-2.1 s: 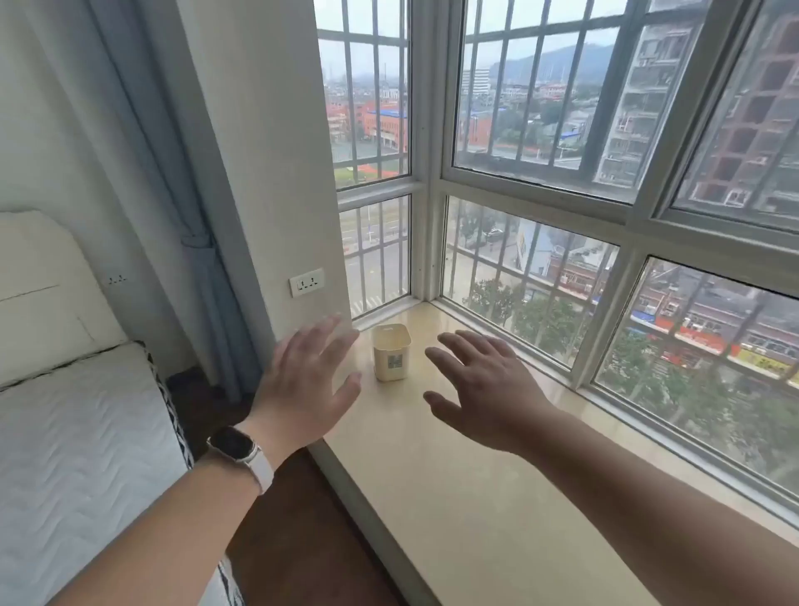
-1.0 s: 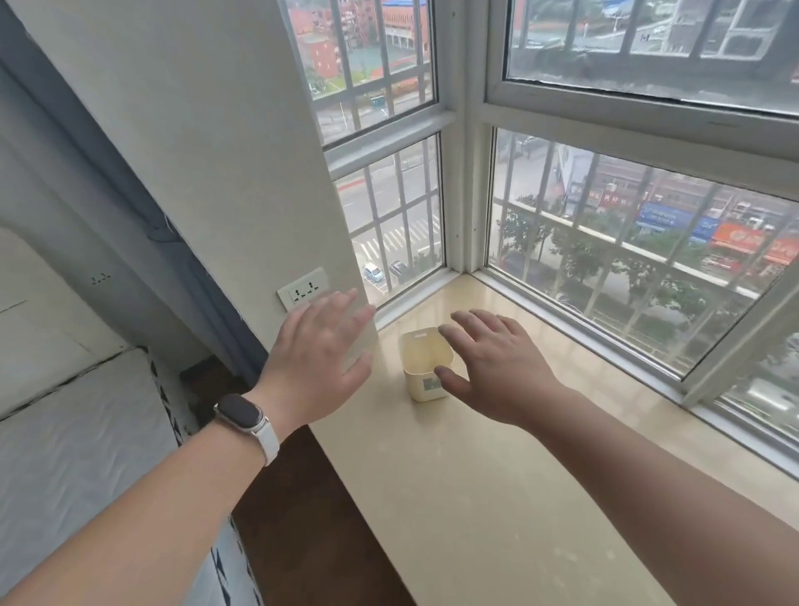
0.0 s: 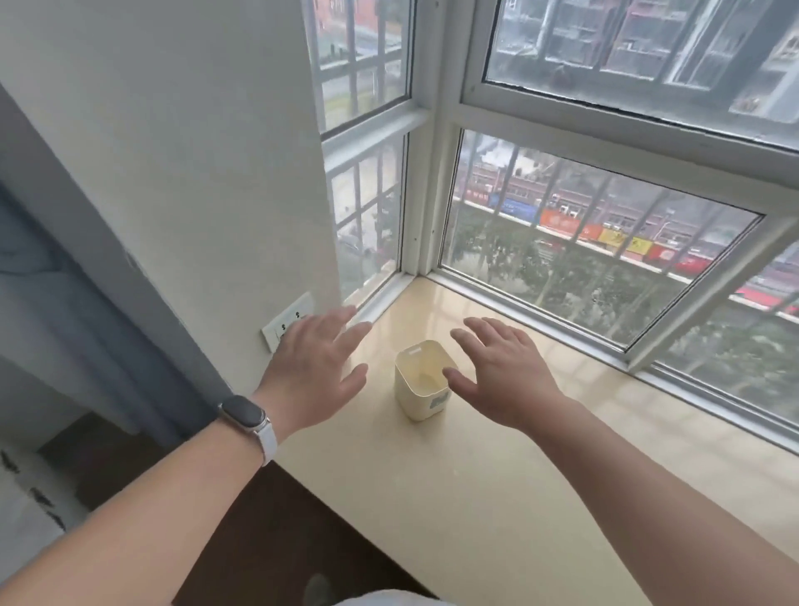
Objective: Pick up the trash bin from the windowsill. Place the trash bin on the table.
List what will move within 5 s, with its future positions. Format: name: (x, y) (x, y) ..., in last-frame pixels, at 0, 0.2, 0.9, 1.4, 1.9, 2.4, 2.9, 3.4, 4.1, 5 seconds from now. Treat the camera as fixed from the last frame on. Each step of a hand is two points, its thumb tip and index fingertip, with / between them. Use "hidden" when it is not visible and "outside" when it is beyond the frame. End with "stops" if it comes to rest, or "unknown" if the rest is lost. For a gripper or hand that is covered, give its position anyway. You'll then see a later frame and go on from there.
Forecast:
small cream plastic trash bin: (423, 379) (423, 379) (423, 379) (423, 379) (423, 379) (426, 381) (431, 376) (455, 334) (494, 353) (609, 533)
left hand: (361, 366)/(361, 330) (326, 354)/(332, 322) (372, 351)/(378, 333) (397, 348)/(402, 330) (399, 375)/(391, 340) (409, 378)/(407, 348) (416, 374)/(417, 344) (435, 336)/(442, 288) (450, 376)/(479, 298) (542, 523)/(625, 450)
right hand: (445, 370)/(452, 332) (404, 366)/(418, 328) (432, 360)/(446, 340) (454, 364)/(466, 339) (446, 388)/(466, 368) (435, 385)/(450, 364) (439, 383)/(457, 357) (465, 344)/(488, 321) (505, 379)/(558, 345) (623, 597)/outside

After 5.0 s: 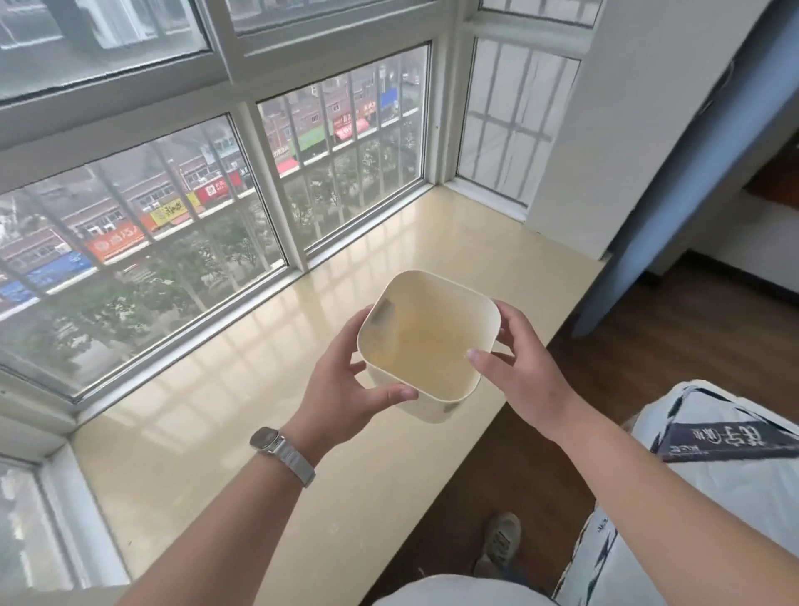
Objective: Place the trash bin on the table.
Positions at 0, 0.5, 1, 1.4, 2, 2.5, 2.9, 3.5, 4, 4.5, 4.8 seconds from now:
small cream plastic trash bin: (428, 342) (597, 286) (742, 266) (769, 251) (769, 206) outside outside outside outside outside outside
left hand: (423, 388)/(385, 302) (614, 306)/(578, 241) (748, 281)/(735, 217) (763, 254)/(763, 210) (755, 198)/(760, 172) outside outside outside outside outside outside
right hand: (468, 352)/(477, 303) (630, 301)/(645, 264) (780, 285)/(797, 260) outside outside outside outside outside outside outside outside

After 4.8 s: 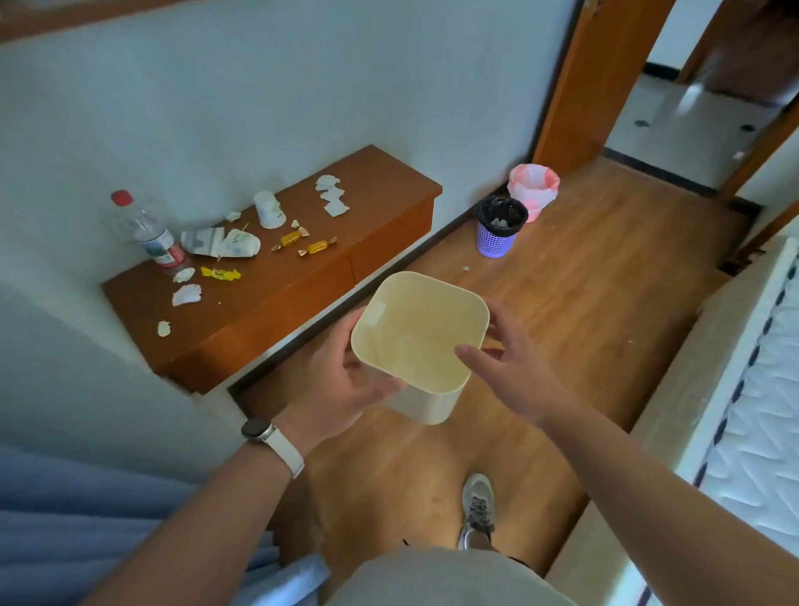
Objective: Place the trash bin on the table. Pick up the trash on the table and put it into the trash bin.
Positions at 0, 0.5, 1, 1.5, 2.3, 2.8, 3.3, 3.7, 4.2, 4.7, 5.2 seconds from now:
small cream plastic trash bin: (419, 344) (490, 229) (475, 185) (430, 126) (391, 128) (379, 136) (371, 143) (367, 141) (365, 137) stops
left hand: (408, 379)/(379, 309) (505, 237)/(472, 187) (486, 172)/(452, 143) (425, 109)/(402, 91) (397, 114)/(370, 103) (386, 122)/(360, 117) (365, 134)/(350, 135) (357, 128)/(346, 123) (354, 126)/(341, 123) (339, 175)/(323, 171) (325, 226)/(308, 225)
right hand: (455, 346)/(463, 301) (538, 216)/(540, 180) (507, 173)/(510, 142) (448, 110)/(451, 90) (408, 109)/(405, 97) (395, 122)/(391, 108) (391, 129)/(388, 119) (387, 131)/(385, 123) (384, 122)/(382, 115) (364, 129)/(350, 117) (350, 193)/(335, 189)

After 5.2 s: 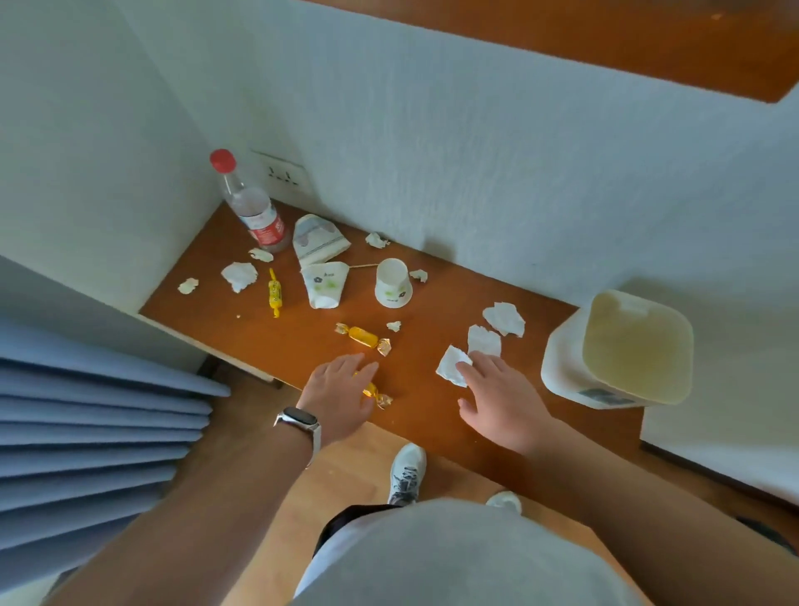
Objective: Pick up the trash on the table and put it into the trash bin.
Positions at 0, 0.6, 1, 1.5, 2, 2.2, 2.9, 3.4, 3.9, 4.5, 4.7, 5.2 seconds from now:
gold-wrapped candy: (373, 394) (367, 400) (382, 395) (509, 338) (609, 342) (609, 356) (598, 356) (590, 356) stops
gold-wrapped candy: (363, 336) (363, 336) (363, 336) (363, 336) (363, 336) (363, 336) (363, 336) (363, 336) (369, 347) (400, 330) (444, 309) (613, 335)
white tissue piece: (453, 366) (441, 382) (456, 395) (562, 356) (646, 373) hidden hidden hidden hidden hidden hidden hidden
white tissue piece: (483, 341) (483, 341) (483, 341) (483, 341) (483, 341) (483, 341) (483, 341) (483, 341) (471, 336) (472, 350) (501, 333) (650, 359)
left hand: (375, 392)/(375, 359) (351, 393)/(363, 381) (369, 387)/(373, 383) (507, 345)/(505, 333) (627, 347)/(621, 334) (634, 362)/(622, 350) (482, 362)/(486, 327) (364, 347)/(373, 322) (359, 352)/(367, 339) (392, 339)/(396, 328) (441, 318)/(447, 303) (601, 341)/(614, 324)
right hand: (457, 399)/(457, 366) (448, 390)/(441, 377) (462, 396)/(456, 390) (566, 364)/(564, 359) (649, 381)/(646, 380) (656, 391)/(657, 392) (579, 375)/(574, 355) (472, 355)/(473, 335) (467, 359)/(468, 336) (478, 353)/(476, 354) (507, 336)/(505, 333) (654, 368)/(655, 367)

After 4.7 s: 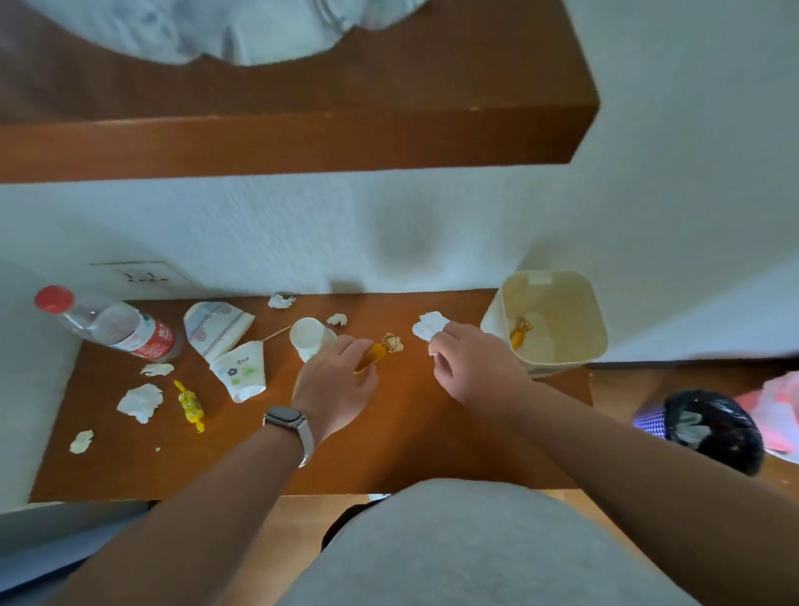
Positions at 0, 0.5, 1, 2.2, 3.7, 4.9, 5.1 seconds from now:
gold-wrapped candy: (373, 355) (537, 321) (544, 344) hidden hidden hidden hidden
white tissue piece: (436, 356) (564, 328) hidden hidden hidden hidden hidden
white tissue piece: (429, 326) hidden hidden (427, 323) (573, 331) hidden hidden
tiny white paper scrap: (332, 382) (332, 382) (332, 382) (329, 390) (556, 335) hidden hidden
left hand: (374, 365)/(373, 346) (524, 331)/(528, 309) (532, 354)/(533, 328) (323, 404)/(339, 384) (564, 336)/(560, 331) (284, 470)/(266, 426) (199, 522)/(179, 473)
right hand: (442, 357)/(439, 356) (576, 335)/(577, 335) (565, 348)/(556, 340) (434, 353)/(416, 329) (590, 344)/(585, 339) (356, 423)/(346, 389) (277, 473)/(264, 430)

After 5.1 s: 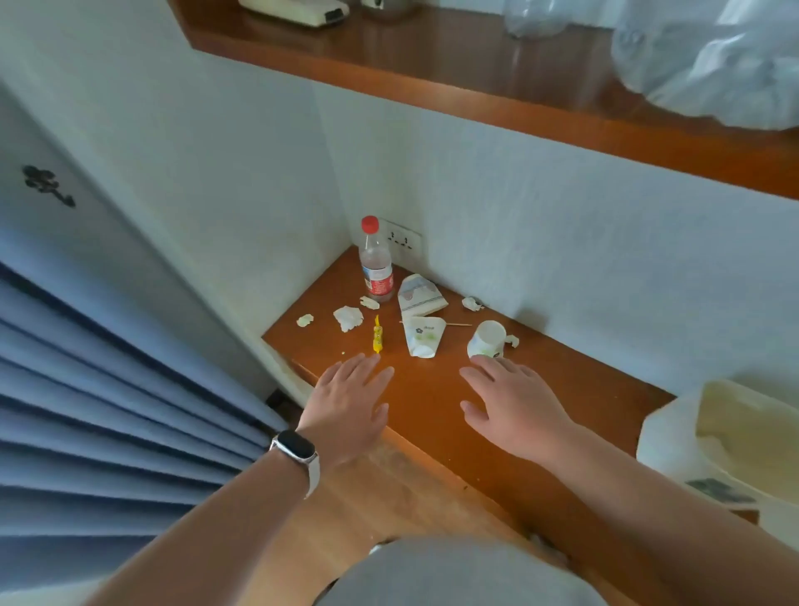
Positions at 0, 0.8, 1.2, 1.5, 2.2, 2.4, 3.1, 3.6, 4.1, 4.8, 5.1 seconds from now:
bright yellow candy wrapper: (377, 335) (377, 335) (377, 335) (377, 335) (371, 327) (362, 338) (427, 361) (619, 511) (748, 570) (779, 455) (761, 447)
small off-white paper wad: (305, 320) (305, 320) (305, 320) (305, 320) hidden hidden (380, 338) (524, 435) (643, 482) (727, 437) hidden
left hand: (392, 397)/(392, 359) (306, 372)/(309, 344) (302, 339)/(304, 317) (308, 330)/(313, 314) (295, 331)/(309, 328) (294, 330)/(309, 326) (381, 337)/(394, 327) (526, 443)/(541, 436) (654, 494)/(676, 487) (756, 441)/(773, 438) (742, 436)/(751, 436)
right hand: (460, 398)/(459, 367) (363, 370)/(365, 345) (359, 339)/(360, 319) (363, 338)/(368, 324) (364, 339)/(370, 325) (359, 345)/(363, 335) (415, 371)/(425, 362) (606, 534)/(618, 523) (742, 597)/(762, 576) (789, 472)/(791, 454) (776, 463)/(774, 444)

